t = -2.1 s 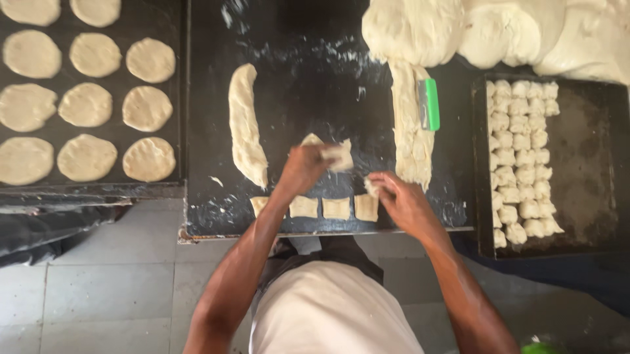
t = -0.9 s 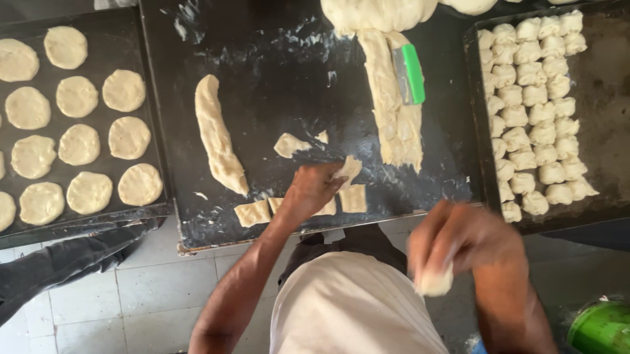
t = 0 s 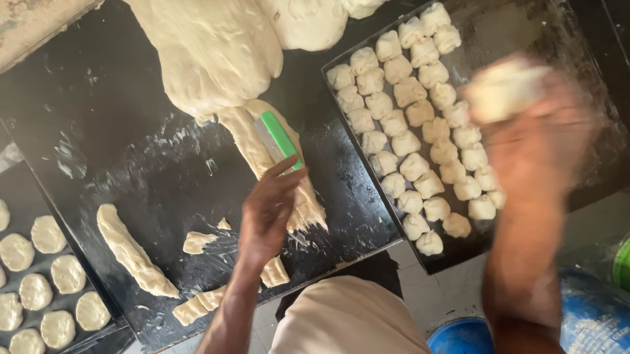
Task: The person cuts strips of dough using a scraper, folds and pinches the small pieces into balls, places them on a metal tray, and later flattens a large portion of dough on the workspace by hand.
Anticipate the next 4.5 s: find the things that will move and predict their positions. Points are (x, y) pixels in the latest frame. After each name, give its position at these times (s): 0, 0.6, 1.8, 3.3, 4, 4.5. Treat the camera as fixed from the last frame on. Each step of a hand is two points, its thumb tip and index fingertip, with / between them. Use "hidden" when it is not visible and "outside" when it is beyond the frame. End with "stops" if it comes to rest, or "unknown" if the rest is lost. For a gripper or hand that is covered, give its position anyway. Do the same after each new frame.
small dough piece: (506, 90) (425, 65) (419, 73) stops
small dough piece: (274, 272) (278, 265) (233, 284) (319, 232) (426, 94) (426, 94)
small dough piece: (232, 304) (232, 304) (232, 304) (232, 304) (224, 300) (176, 306)
left hand: (293, 192)/(302, 176) (273, 274)/(278, 257) (220, 313)/(219, 282) (310, 242)/(320, 225) (235, 314)/(234, 297) (189, 305)/(189, 285)
right hand: (518, 100)/(513, 86) (394, 73)/(397, 48) (220, 307)/(213, 288) (320, 258)/(309, 247) (443, 100)/(454, 81) (178, 265)/(169, 250)

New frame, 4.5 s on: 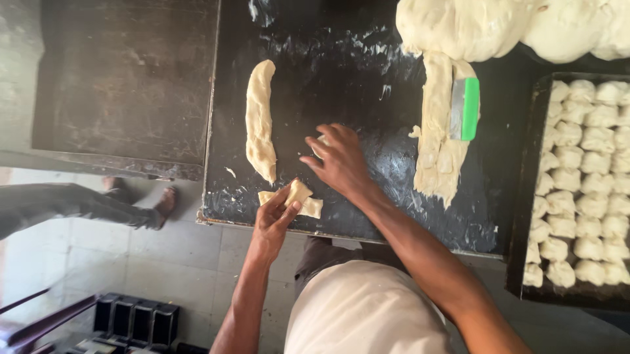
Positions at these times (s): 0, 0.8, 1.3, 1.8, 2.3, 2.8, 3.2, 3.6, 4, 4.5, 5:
small dough piece: (297, 194) (322, 230) (394, 225) (493, 221) outside outside outside outside stops
small dough piece: (311, 207) (311, 207) (311, 207) (311, 207) (311, 207) (311, 207) (265, 209) (358, 158) (357, 214) (320, 219) (359, 206)
small dough piece: (267, 199) (267, 199) (267, 199) (267, 199) (267, 199) (267, 199) (238, 205) (333, 145) stops
left hand: (297, 202)/(295, 186) (333, 231)/(344, 208) (382, 234)/(393, 211) (464, 218)/(479, 211) (392, 158)/(404, 150) (246, 202)/(240, 185) (232, 208)/(227, 192) (351, 163)/(352, 150) (356, 210)/(361, 198) (317, 218)/(334, 200) (357, 208)/(365, 192)
right hand: (309, 161)/(312, 143) (334, 233)/(332, 218) (398, 229)/(398, 209) (478, 229)/(491, 212) outside (564, 161)/(576, 149) (270, 215)/(269, 215) (342, 194)/(341, 186) (365, 238)/(371, 222) (320, 235)/(317, 229) (376, 261)/(369, 257)

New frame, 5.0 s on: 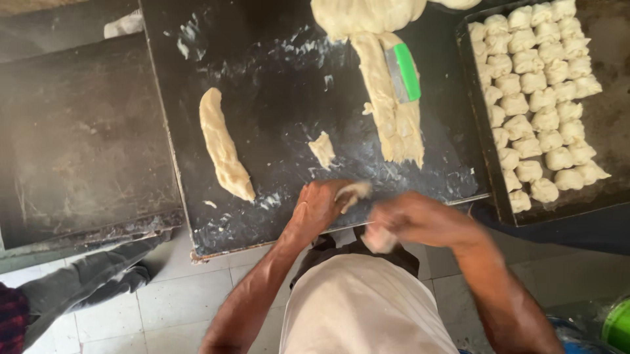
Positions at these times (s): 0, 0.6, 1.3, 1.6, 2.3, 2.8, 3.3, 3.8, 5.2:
green-handled dough scraper: (403, 74) (403, 74) (403, 74) (403, 74) (403, 74) (403, 74) (403, 74) (403, 74) (370, 60)
small dough piece: (352, 194) (437, 181) (569, 95) stops
long dough strip: (382, 102) (382, 102) (382, 102) (382, 102) (363, 106) (388, 112) (345, 178) (336, 195) (280, 214)
left hand: (351, 194)/(354, 179) (430, 185)/(445, 173) (327, 158)/(329, 154) (346, 168)/(347, 155) (292, 245)/(291, 231) (383, 159)/(356, 118) (298, 206)/(281, 175) (386, 199)/(366, 173) (276, 233)/(270, 212)
right hand: (382, 234)/(375, 232) (451, 188)/(454, 173) (600, 97)/(609, 91) (396, 65)/(403, 56) (336, 86)/(352, 68) (391, 132)/(412, 99) (427, 178)/(407, 174) (394, 193)/(388, 175) (359, 69)/(382, 35)

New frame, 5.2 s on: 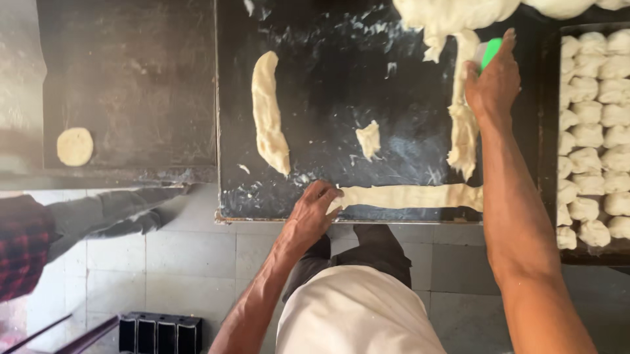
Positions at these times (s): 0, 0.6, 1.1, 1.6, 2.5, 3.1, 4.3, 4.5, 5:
green-handled dough scraper: (488, 53) (342, 148) (422, 140) (490, 148) (528, 73) stops
long dough strip: (406, 197) (346, 215) (346, 215) hidden hidden hidden hidden hidden hidden
small dough piece: hidden hidden (358, 176) (344, 177) (379, 170) (443, 85) (419, 169) (420, 166) (473, 163)
small dough piece: hidden hidden hidden hidden (539, 178) (509, 183) stops
left hand: (336, 210)/(336, 187) (315, 200)/(301, 167) (303, 154)/(296, 133) (347, 180)/(339, 152) (397, 172)/(391, 156) (455, 87)/(450, 70) (424, 178)/(435, 154) (423, 166)/(433, 147) (482, 162)/(485, 163)
right hand: (472, 61)/(517, 28) (331, 165)/(335, 143) (396, 155)/(405, 135) (463, 159)/(482, 138) (526, 186)/(539, 175) (441, 118)/(435, 105) (435, 175)/(436, 156) (445, 183)/(445, 177) (494, 179)/(502, 154)

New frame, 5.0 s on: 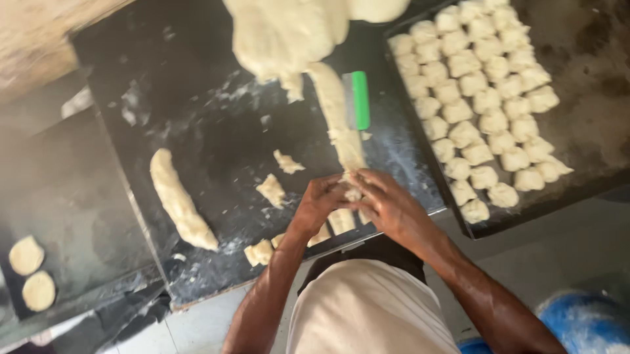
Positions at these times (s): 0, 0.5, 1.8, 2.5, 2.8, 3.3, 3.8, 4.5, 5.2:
small dough piece: (351, 187) (564, 151) hidden (550, 112) stops
small dough piece: (365, 216) (365, 216) (263, 213) (288, 211) (293, 210) (349, 183) (563, 184) (558, 127) (558, 127)
small dough piece: (342, 221) (342, 221) (342, 221) (342, 221) (342, 221) (342, 221) (342, 221) (342, 221) (319, 147)
left hand: (347, 190)/(358, 184) (434, 145)/(444, 132) (257, 224)/(254, 208) (281, 234)/(284, 214) (293, 216)/(290, 199) (347, 186)/(354, 177) (423, 170)/(439, 153) (318, 234)/(316, 213) (305, 165)/(298, 149)
right hand: (360, 203)/(355, 180) (606, 160)/(574, 153) (295, 218)/(288, 215) (293, 224)/(288, 199) (302, 224)/(302, 218) (352, 199)/(349, 177) (577, 187)/(572, 177) (404, 186)/(408, 184) (314, 206)/(304, 196)

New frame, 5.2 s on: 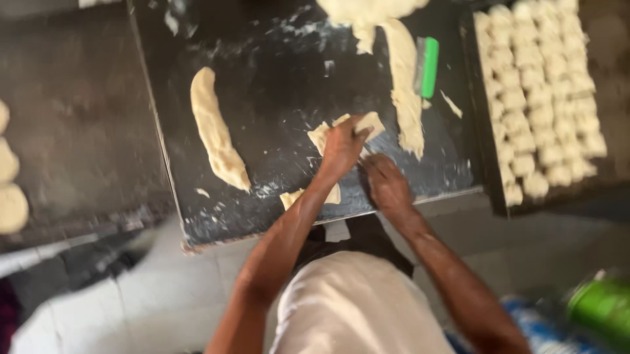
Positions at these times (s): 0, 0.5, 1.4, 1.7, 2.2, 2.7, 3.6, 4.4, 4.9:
small dough piece: (368, 125) (363, 181) (376, 162) (401, 170) (610, 197) (591, 148) hidden (594, 162) (594, 162)
small dough piece: (333, 195) (333, 195) (333, 195) (333, 195) (333, 195) (310, 190) (316, 132) (323, 186) (356, 168)
left hand: (371, 133)/(364, 117) (354, 192)/(362, 179) (389, 170)/(388, 157) (416, 171)/(422, 164) (462, 147)/(477, 138) (323, 196)/(327, 187) (311, 132)/(309, 117) (313, 179)/(330, 169) (355, 166)/(360, 146)
right hand: (374, 174)/(366, 162) (361, 186)/(368, 171) (439, 193)/(429, 168) (429, 185)/(431, 163) outside (614, 115)/(614, 109) (322, 185)/(314, 173) (319, 203)/(310, 188) (377, 206)/(381, 202)

